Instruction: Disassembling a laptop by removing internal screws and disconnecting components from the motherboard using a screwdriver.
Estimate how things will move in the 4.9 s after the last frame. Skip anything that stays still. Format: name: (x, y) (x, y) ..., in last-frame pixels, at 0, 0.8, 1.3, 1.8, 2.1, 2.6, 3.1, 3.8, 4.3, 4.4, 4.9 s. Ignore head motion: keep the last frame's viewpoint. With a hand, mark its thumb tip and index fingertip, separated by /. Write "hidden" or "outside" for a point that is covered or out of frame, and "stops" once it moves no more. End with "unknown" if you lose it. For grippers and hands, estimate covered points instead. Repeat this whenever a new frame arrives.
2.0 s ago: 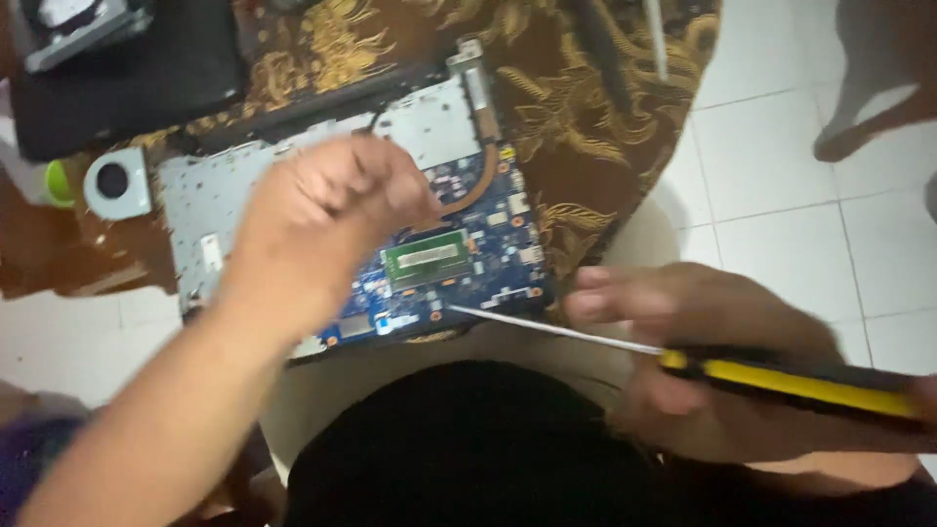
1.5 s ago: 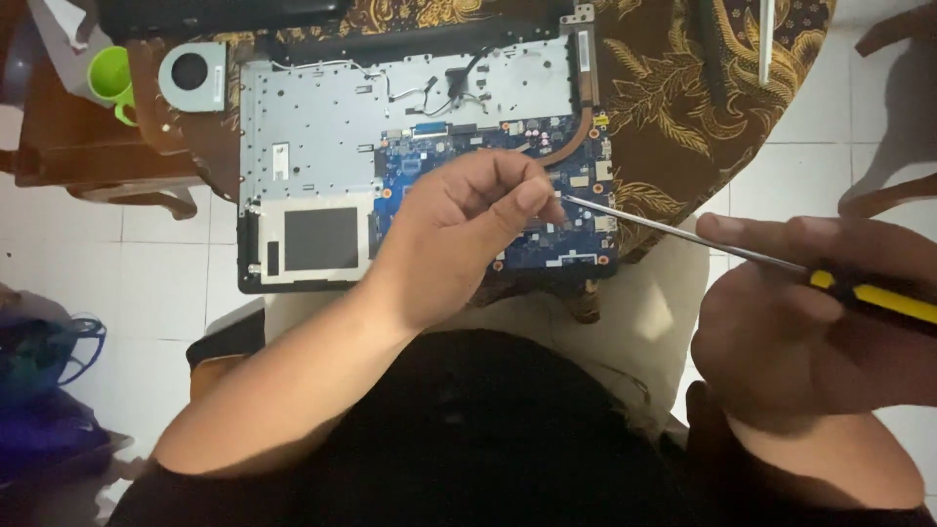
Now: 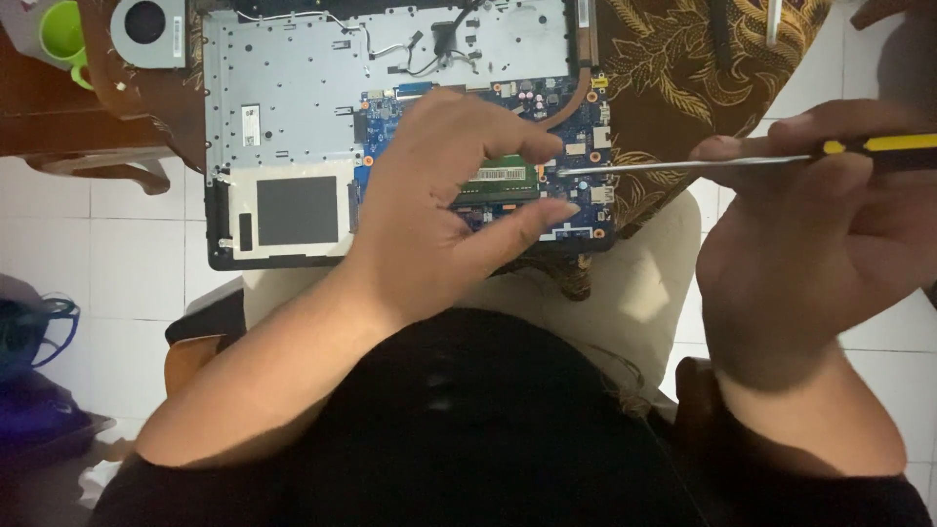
yellow and black screwdriver: (832, 149) (730, 166) (681, 155) (659, 138) (640, 103) (639, 83) (584, 118) (594, 95) (589, 123) (606, 125) (598, 123)
left hand: (567, 202)/(558, 157) (512, 258)/(511, 183) (490, 203)/(501, 179) (490, 204)/(500, 180) (487, 208)/(500, 184) (490, 206)/(497, 184) (558, 190)/(545, 145) (525, 166)/(560, 167) (560, 165)/(558, 185) (564, 169)/(565, 181) (537, 167)/(554, 185)
right hand: (852, 157)/(801, 137) (731, 163)/(760, 136) (650, 148)/(685, 155) (620, 128)/(643, 131) (589, 120)/(619, 106) (594, 72)/(644, 25) (594, 84)/(589, 86) (648, 112)/(640, 38) (594, 108)/(597, 96) (596, 110)/(612, 110) (621, 109)/(616, 71)

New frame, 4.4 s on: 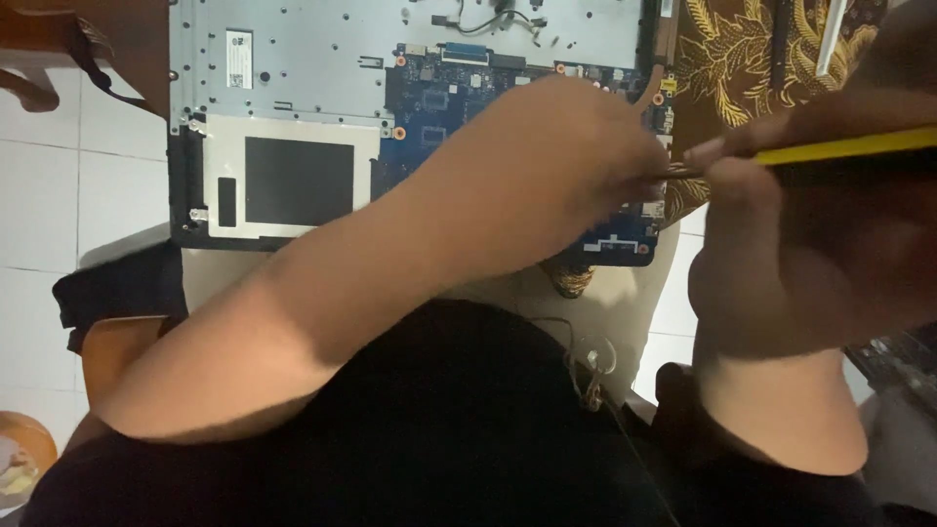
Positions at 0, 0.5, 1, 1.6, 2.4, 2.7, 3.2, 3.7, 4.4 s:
yellow and black screwdriver: (754, 161) (743, 156) (750, 160) (753, 166) (742, 147) (738, 132) outside (858, 37) (912, 67)
left hand: (640, 184)/(632, 194) (613, 178)/(623, 198) (662, 209)/(660, 180) (654, 188)/(663, 184) (596, 162)/(679, 154) (608, 155)/(658, 165) (581, 200)/(580, 216) (546, 290)/(579, 199) (567, 257)/(614, 197)
right hand: (754, 144)/(759, 143) (799, 153)/(768, 98) (778, 152)/(733, 141) (772, 164)/(741, 143) (822, 157)/(786, 99) (738, 142)/(758, 86) outside (833, 38)/(874, 17) (861, 94)/(877, 36)

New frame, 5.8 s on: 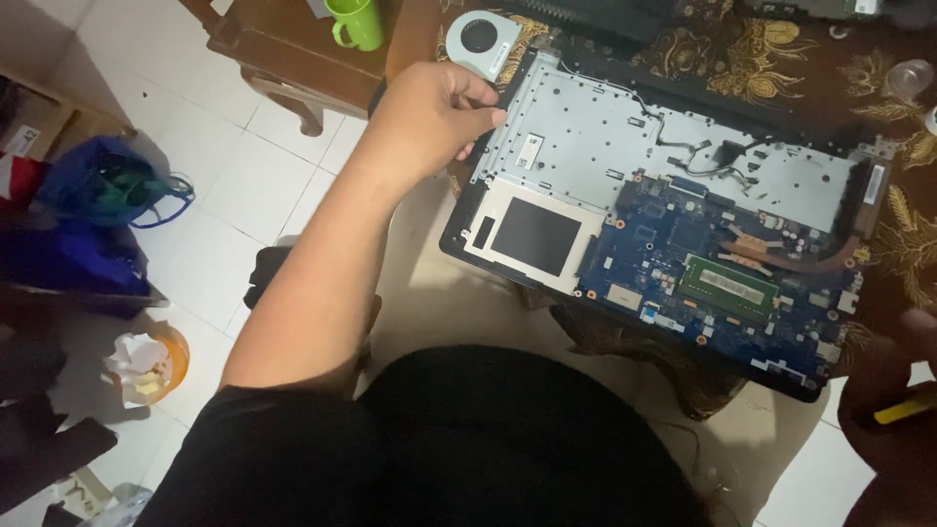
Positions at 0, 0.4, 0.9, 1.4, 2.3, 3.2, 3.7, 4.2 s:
yellow and black screwdriver: (905, 407) (904, 408) (913, 399) outside outside outside outside (618, 343)
left hand: (501, 115)/(497, 110) (505, 119)/(496, 109) (506, 111)/(518, 69) (506, 117)/(508, 86) (493, 121)/(489, 99) (509, 119)/(507, 96) (495, 110)/(526, 110) (532, 260)/(565, 264)
right hand: (865, 379)/(877, 320) (880, 350)/(898, 308) (894, 330)/(907, 310) outside outside outside (868, 224)/(897, 209) (577, 293)/(591, 296)

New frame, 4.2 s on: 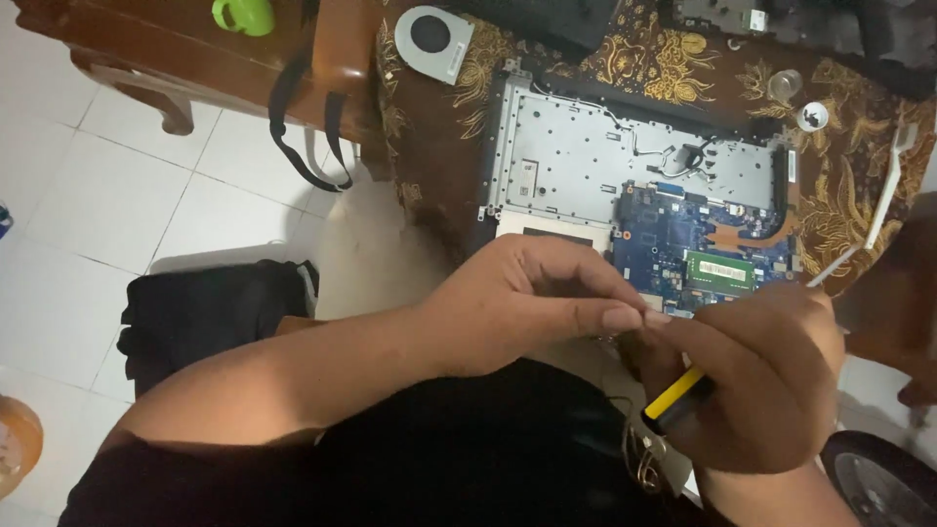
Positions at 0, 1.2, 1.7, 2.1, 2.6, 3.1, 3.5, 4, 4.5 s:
yellow and black screwdriver: (703, 373) (828, 371) (829, 327) (811, 320) (799, 267) (784, 257) (778, 252) (772, 250) (768, 249)
left hand: (625, 322)/(646, 316) (571, 224)/(593, 219) (576, 234)/(592, 235) (579, 243)/(594, 241) (587, 246)/(599, 228) (581, 233)/(587, 219) stops
right hand: (646, 334)/(654, 332) (828, 303)/(846, 334) (863, 334)/(805, 308) (831, 339)/(780, 296) (827, 260)/(782, 258) (806, 271)/(759, 248) (807, 256)/(761, 256) (785, 237)/(744, 248) (786, 239)/(746, 256)

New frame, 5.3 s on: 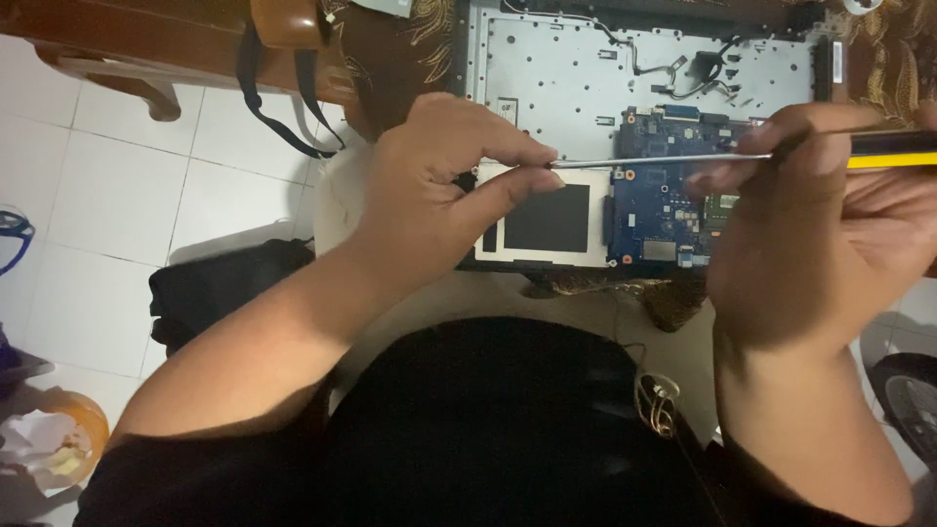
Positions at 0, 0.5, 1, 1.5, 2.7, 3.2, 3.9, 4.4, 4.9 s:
yellow and black screwdriver: (788, 154) (780, 146) (763, 142) (750, 150) (687, 25) (617, 21) (538, 15) (538, 15) hidden
left hand: (556, 176)/(553, 164) (556, 187)/(552, 173) (557, 181)/(555, 165) (564, 188)/(546, 176) (415, 74)/(442, 62) (466, 119)/(455, 50) (468, 117)/(446, 74) (458, 113)/(460, 82) (453, 106)/(456, 82)
right hand: (833, 145)/(886, 110) (825, 127)/(873, 110) (802, 108)/(848, 112) (766, 117)/(833, 109) outside unknown

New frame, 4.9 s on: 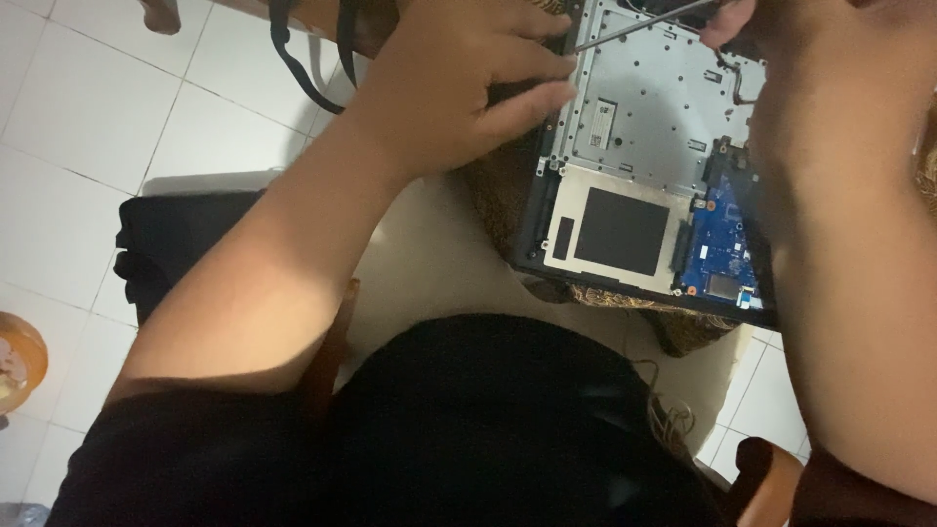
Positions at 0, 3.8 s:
left hand: (563, 94)/(566, 68) (575, 51)/(577, 24)

